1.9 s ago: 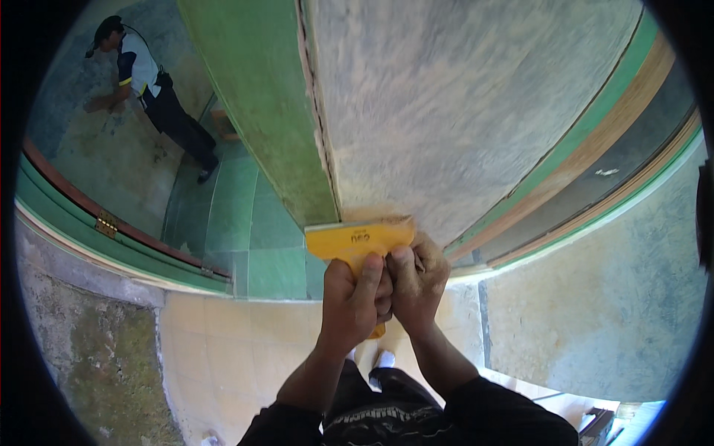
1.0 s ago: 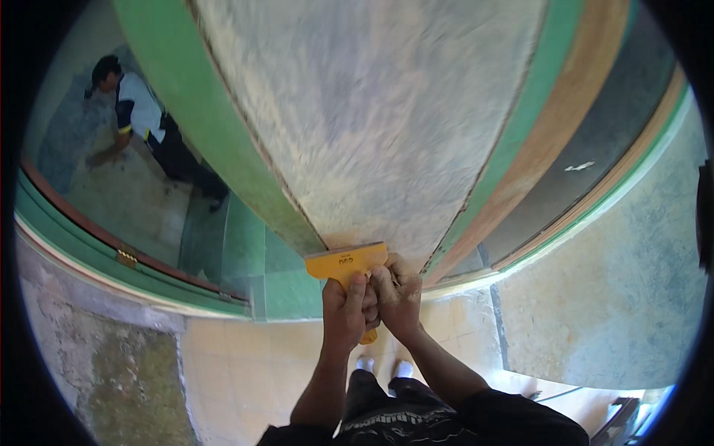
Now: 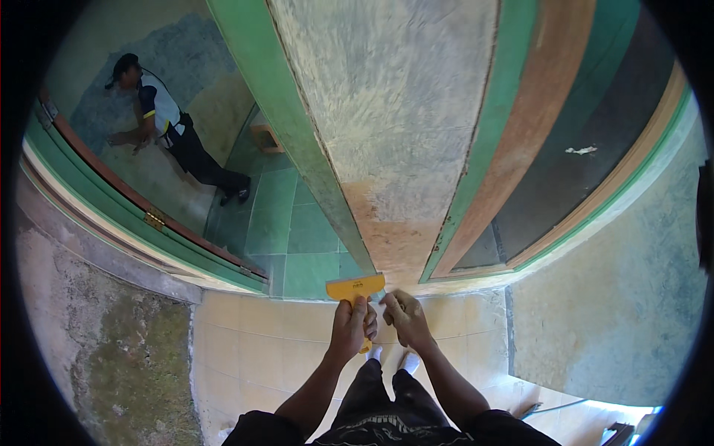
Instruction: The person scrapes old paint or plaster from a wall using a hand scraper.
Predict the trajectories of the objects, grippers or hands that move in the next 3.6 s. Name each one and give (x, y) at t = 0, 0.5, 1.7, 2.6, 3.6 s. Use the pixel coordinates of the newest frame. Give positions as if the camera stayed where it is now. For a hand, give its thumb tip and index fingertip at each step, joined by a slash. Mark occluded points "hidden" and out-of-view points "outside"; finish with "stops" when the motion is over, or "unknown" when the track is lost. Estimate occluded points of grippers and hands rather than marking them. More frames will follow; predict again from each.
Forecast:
yellow hand scraper: (356, 290) (356, 240) (358, 234) (360, 221) (360, 207)
worn piece of sandpaper: hidden (398, 249) (397, 249) (404, 238) (406, 223)
left hand: (363, 296)/(372, 302) (358, 241)/(373, 250) (361, 232)/(372, 254) (363, 221)/(378, 237) (364, 204)/(376, 225)
right hand: (388, 294)/(385, 305) (376, 244)/(376, 238) (385, 234)/(382, 233) (388, 224)/(384, 226) (395, 206)/(388, 209)

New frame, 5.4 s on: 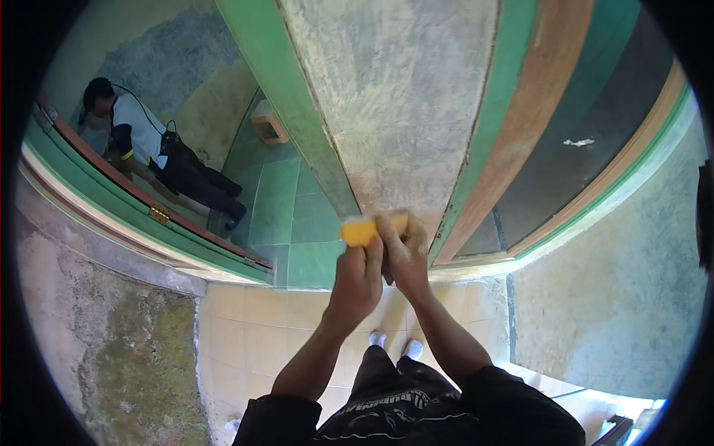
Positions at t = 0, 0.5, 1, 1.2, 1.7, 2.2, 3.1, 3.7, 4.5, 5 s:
yellow hand scraper: (370, 232) (379, 321) (332, 302) (331, 286) (345, 241) (349, 228) (350, 228) (349, 228) (349, 227) (344, 225)
left hand: (374, 234)/(379, 249) (393, 334)/(388, 336) (340, 307)/(343, 312) (338, 291)/(345, 295) (347, 243)/(357, 255) (351, 229)/(362, 240) (352, 251)/(363, 253) (352, 250)/(363, 249) (351, 250)/(363, 248) (346, 248)/(358, 245)
right hand: (389, 212)/(381, 221) (390, 335)/(388, 324) (397, 321)/(385, 314) (376, 305)/(370, 296) (367, 243)/(362, 247) (369, 232)/(365, 236) (372, 228)/(367, 233) (371, 229)/(367, 232) (368, 228)/(366, 232) (361, 227)/(359, 235)

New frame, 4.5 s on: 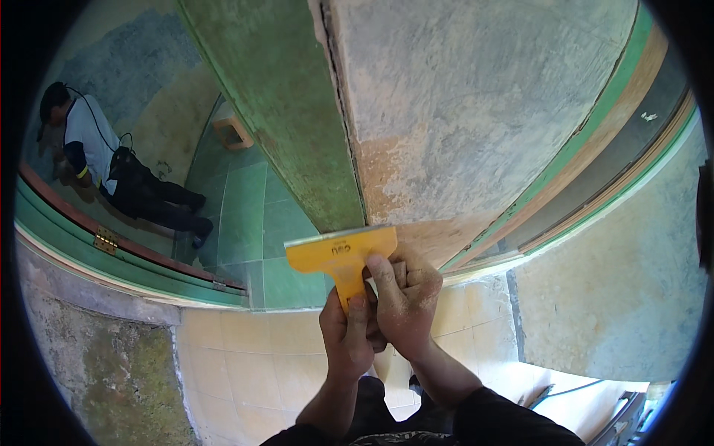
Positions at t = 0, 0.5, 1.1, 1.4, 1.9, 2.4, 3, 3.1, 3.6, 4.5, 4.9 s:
yellow hand scraper: (343, 254) (334, 252) (335, 247) (334, 253) (342, 244) (338, 229) (320, 228) (319, 183) (352, 326) (352, 250) (346, 249)
left hand: (352, 294)/(368, 285) (342, 292)/(359, 282) (344, 292)/(362, 278) (344, 295)/(359, 280) (351, 284)/(367, 270) (349, 283)/(369, 262) (336, 271)/(358, 256) (334, 254)/(358, 239) (353, 366)/(362, 368) (358, 282)/(373, 289) (355, 282)/(371, 289)
right hand: (377, 254)/(372, 260) (365, 254)/(362, 266) (370, 255)/(365, 262) (370, 254)/(364, 260) (380, 247)/(373, 258) (381, 237)/(374, 254) (377, 210)/(366, 237) (383, 181)/(366, 211) (425, 312)/(418, 304) (389, 250)/(382, 253) (384, 248)/(378, 253)

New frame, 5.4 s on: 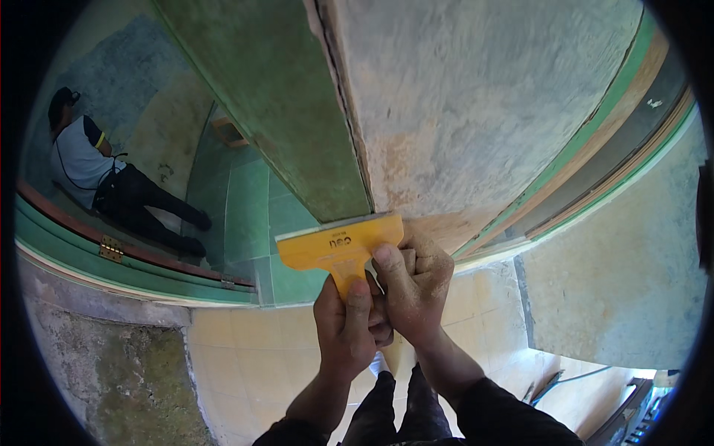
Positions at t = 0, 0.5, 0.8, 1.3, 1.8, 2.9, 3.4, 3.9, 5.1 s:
yellow hand scraper: (341, 248) (342, 242) (338, 250) (340, 245) (342, 250) (346, 248) (366, 255) (350, 251) (343, 238)
left hand: (355, 282)/(368, 288) (356, 276)/(368, 281) (355, 284)/(368, 291) (355, 280)/(368, 286) (357, 281)/(369, 287) (358, 279)/(375, 290) (379, 273)/(394, 281) (365, 273)/(380, 280) (357, 272)/(376, 286)
right hand: (376, 247)/(375, 253) (381, 235)/(375, 248) (378, 246)/(373, 254) (378, 243)/(375, 253) (382, 247)/(376, 253) (385, 244)/(381, 253) (405, 241)/(400, 255) (394, 243)/(392, 252) (384, 235)/(381, 245)

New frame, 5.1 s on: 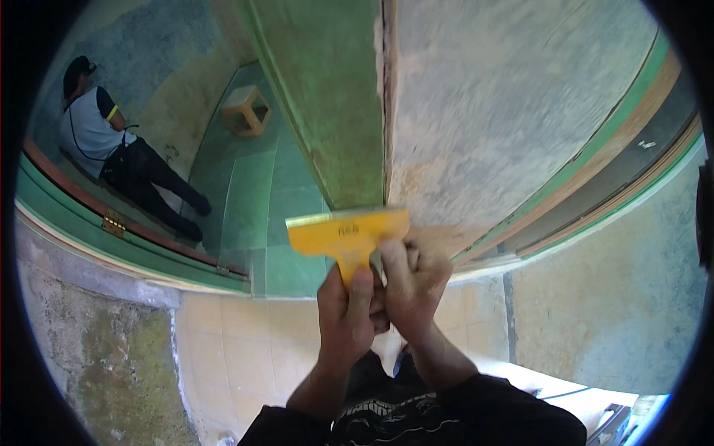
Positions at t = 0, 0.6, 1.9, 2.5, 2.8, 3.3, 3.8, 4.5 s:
yellow hand scraper: (349, 236) (343, 238) (320, 231) (303, 231) (313, 236) (300, 238) (290, 217) (349, 250)
left hand: (358, 266)/(372, 280) (355, 262)/(369, 268) (331, 258)/(346, 259) (313, 253)/(331, 261) (322, 267)/(336, 282) (309, 257)/(328, 274) (302, 252)/(320, 263) (353, 282)/(356, 298)
right hand: (385, 237)/(380, 246) (387, 238)/(380, 242) (369, 226)/(357, 230) (349, 221)/(343, 235) (353, 234)/(348, 245) (339, 224)/(336, 234) (340, 217)/(326, 227) (377, 265)/(373, 275)

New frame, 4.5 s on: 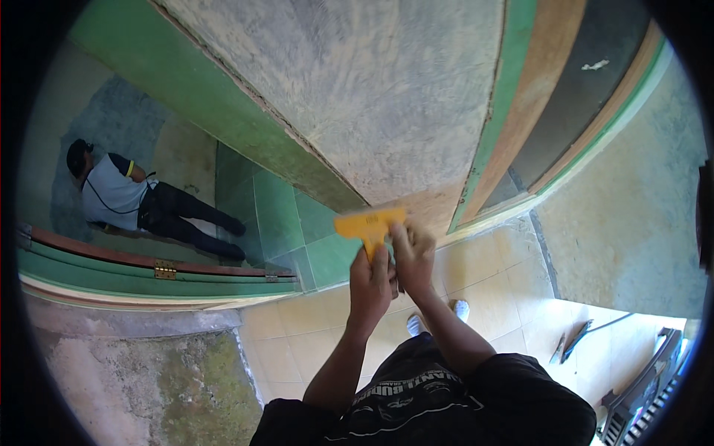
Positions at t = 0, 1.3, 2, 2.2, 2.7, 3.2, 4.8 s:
yellow hand scraper: (371, 225) (460, 300) (466, 320) (454, 313) (349, 306) (305, 288) (326, 262)
worn piece of sandpaper: hidden (471, 329) (487, 319) (479, 313) (493, 180) hidden hidden
left hand: (380, 249)/(386, 260) (460, 322)/(455, 320) (455, 340)/(452, 330) (433, 331)/(431, 321) (341, 319)/(337, 325) (313, 306)/(309, 308) (327, 274)/(324, 282)
right hand: (396, 231)/(396, 239) (477, 328)/(465, 332) (485, 323)/(479, 315) (488, 307)/(474, 309) (475, 178)/(494, 160) (445, 160)/(481, 149) (495, 156)/(541, 138)

